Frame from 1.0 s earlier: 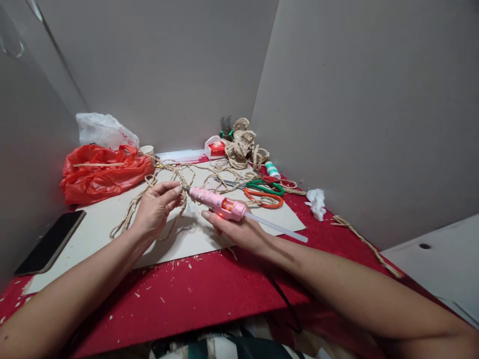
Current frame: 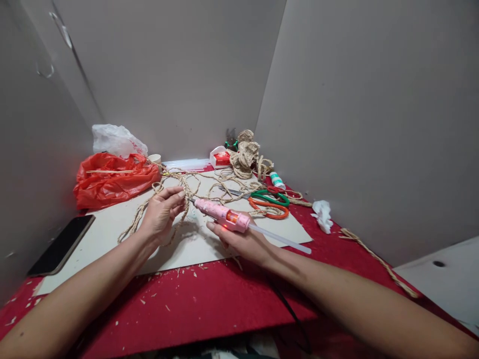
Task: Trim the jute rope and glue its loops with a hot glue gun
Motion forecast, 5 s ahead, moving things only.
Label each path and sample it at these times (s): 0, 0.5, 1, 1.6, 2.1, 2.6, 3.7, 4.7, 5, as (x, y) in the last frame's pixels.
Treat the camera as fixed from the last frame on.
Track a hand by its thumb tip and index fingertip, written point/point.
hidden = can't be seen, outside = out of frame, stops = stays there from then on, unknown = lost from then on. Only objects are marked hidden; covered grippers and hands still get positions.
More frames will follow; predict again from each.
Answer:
pink hot glue gun: (226, 216) (225, 217) (224, 220) (235, 210) (253, 220) (269, 258) stops
braided jute rope with loops: (186, 203) (184, 203) (183, 202) (170, 196) (173, 198) (180, 205) (191, 213) (201, 200) (203, 199)
left hand: (187, 194)/(182, 190) (186, 193)/(180, 188) (184, 193)/(178, 189) (170, 183)/(166, 183) (173, 187)/(167, 183) (183, 200)/(176, 194) (196, 205)/(192, 199) (202, 214)/(201, 212) (203, 212)/(200, 210)
right hand: (208, 226)/(209, 230) (207, 227)/(202, 220) (206, 232)/(206, 233) (219, 215)/(229, 224) (258, 223)/(261, 216) (182, 199)/(191, 205) (188, 219)/(203, 221) (204, 189)/(213, 188) (210, 187)/(213, 188)

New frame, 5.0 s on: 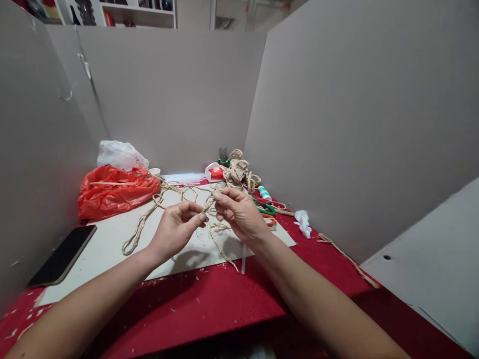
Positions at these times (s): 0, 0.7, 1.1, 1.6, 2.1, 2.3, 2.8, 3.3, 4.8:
braided jute rope with loops: (208, 205) (197, 204) (194, 203) (191, 207) (196, 211) (195, 210) (198, 215) (193, 215) (194, 206)
left hand: (209, 217)/(205, 215) (205, 206)/(197, 207) (201, 205)/(189, 198) (183, 191)/(176, 201) (165, 180)/(173, 198) (161, 182)/(179, 198) (172, 205)/(169, 206) (171, 219)/(170, 215) (184, 192)/(177, 200)
right hand: (215, 195)/(216, 197) (197, 197)/(203, 210) (202, 185)/(196, 192) (209, 182)/(201, 189) (231, 177)/(224, 181) (222, 181)/(214, 185) (222, 183)/(214, 188) (210, 190)/(205, 193) (217, 182)/(205, 187)

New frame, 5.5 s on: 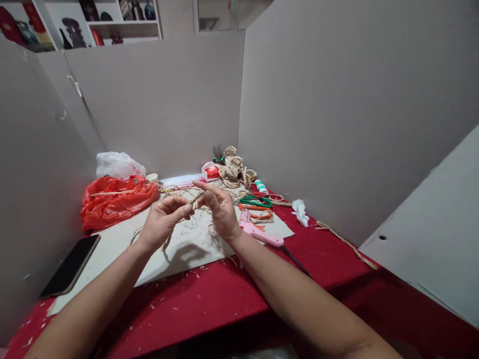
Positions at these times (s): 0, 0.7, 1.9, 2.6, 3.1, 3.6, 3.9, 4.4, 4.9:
pink hot glue gun: (254, 230) (254, 230) (254, 230) (254, 230) (254, 230) (254, 230) (254, 230) (254, 230) (245, 237)
braided jute rope with loops: (194, 203) (195, 205) (184, 201) (186, 207) (189, 210) (184, 220) (187, 221) stops
left hand: (193, 207)/(191, 206) (197, 210)/(193, 210) (185, 201)/(182, 203) (187, 201)/(191, 205) (171, 200)/(166, 207) (188, 211)/(189, 205) (188, 214)/(187, 209) stops
right hand: (204, 192)/(194, 184) (203, 187)/(196, 197) (214, 179)/(209, 193) (190, 198)/(191, 198) (195, 190)/(197, 191) (195, 198)/(191, 195) (257, 205)/(254, 204) (259, 199)/(257, 198) (256, 247)/(253, 241)

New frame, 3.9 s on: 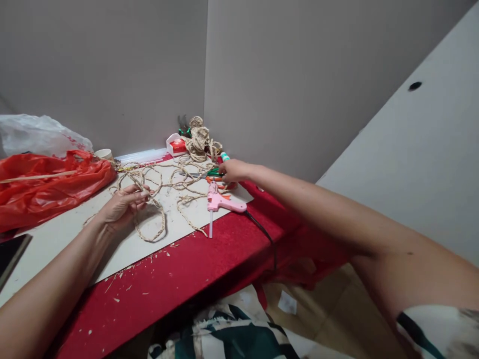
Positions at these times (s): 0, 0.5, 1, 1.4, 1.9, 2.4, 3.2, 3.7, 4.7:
pink hot glue gun: (220, 201) (220, 201) (213, 209) (195, 222) stops
braided jute rope with loops: (149, 202) (150, 204) (150, 205) (152, 204) (148, 209) (144, 207) (129, 207) (139, 212) (134, 205)
small red-handled scissors: (240, 166) (240, 166) (240, 166) (232, 167) (226, 168) (234, 153) (186, 214) (171, 206) (171, 213)
left hand: (150, 195)/(148, 189) (150, 198)/(151, 193) (151, 198)/(150, 192) (150, 198)/(146, 192) (146, 198)/(148, 194) (141, 191)/(144, 188) (125, 193)/(134, 188) (138, 195)/(146, 195) (130, 186)/(135, 187)
right hand: (222, 178)/(219, 177) (224, 171)/(222, 170) (222, 217)/(220, 212) (221, 167)/(220, 169) (222, 171)/(230, 167) (228, 158)/(242, 161) (192, 220)/(202, 213) (183, 206)/(194, 199) (184, 209)/(201, 212)

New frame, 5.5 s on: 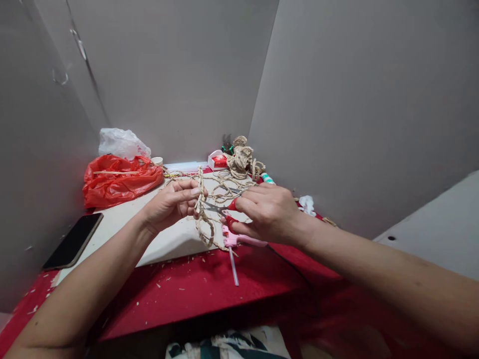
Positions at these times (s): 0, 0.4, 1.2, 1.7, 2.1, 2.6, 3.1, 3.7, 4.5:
braided jute rope with loops: (201, 207) (201, 210) (202, 201) (201, 203) (202, 206) (204, 210) (204, 203) (201, 196) (203, 196)
small red-handled scissors: (227, 211) (227, 215) (242, 235) (240, 229) (239, 226) (233, 223) (243, 313) (278, 189) (286, 201)
left hand: (203, 192)/(202, 195) (204, 195)/(202, 196) (200, 185)/(191, 188) (198, 187)/(188, 190) (200, 189)/(192, 193) (208, 198)/(201, 202) (200, 189)/(194, 193) (192, 179)/(185, 181) (194, 180)/(188, 182)
right hand: (229, 215)/(243, 216) (230, 218)/(246, 225) (235, 257)/(269, 242) (236, 242)/(264, 249) (240, 237)/(269, 244) (233, 229)/(258, 239) (256, 345)/(274, 306) (273, 196)/(283, 195) (213, 223)/(195, 208)

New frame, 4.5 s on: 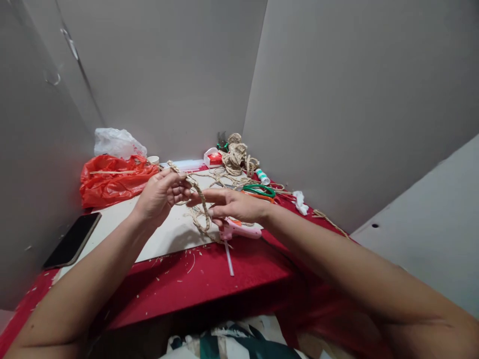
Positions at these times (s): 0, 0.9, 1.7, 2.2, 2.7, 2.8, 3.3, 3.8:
braided jute rope with loops: (198, 190) (185, 183) (189, 188) (201, 195) (205, 205) (205, 206) (201, 214) (202, 218)
crumpled white tissue: (300, 201) (300, 201) (300, 201) (300, 201) (300, 201) (300, 201) (298, 193) (296, 186)
left hand: (188, 176)/(183, 178) (174, 166)/(170, 169) (179, 172)/(174, 174) (191, 181)/(182, 182) (200, 189)/(191, 190) (200, 189)/(190, 192) (200, 198)/(194, 200) (200, 201)/(193, 203)
right hand: (208, 216)/(191, 203) (202, 254)/(208, 259) outside unknown

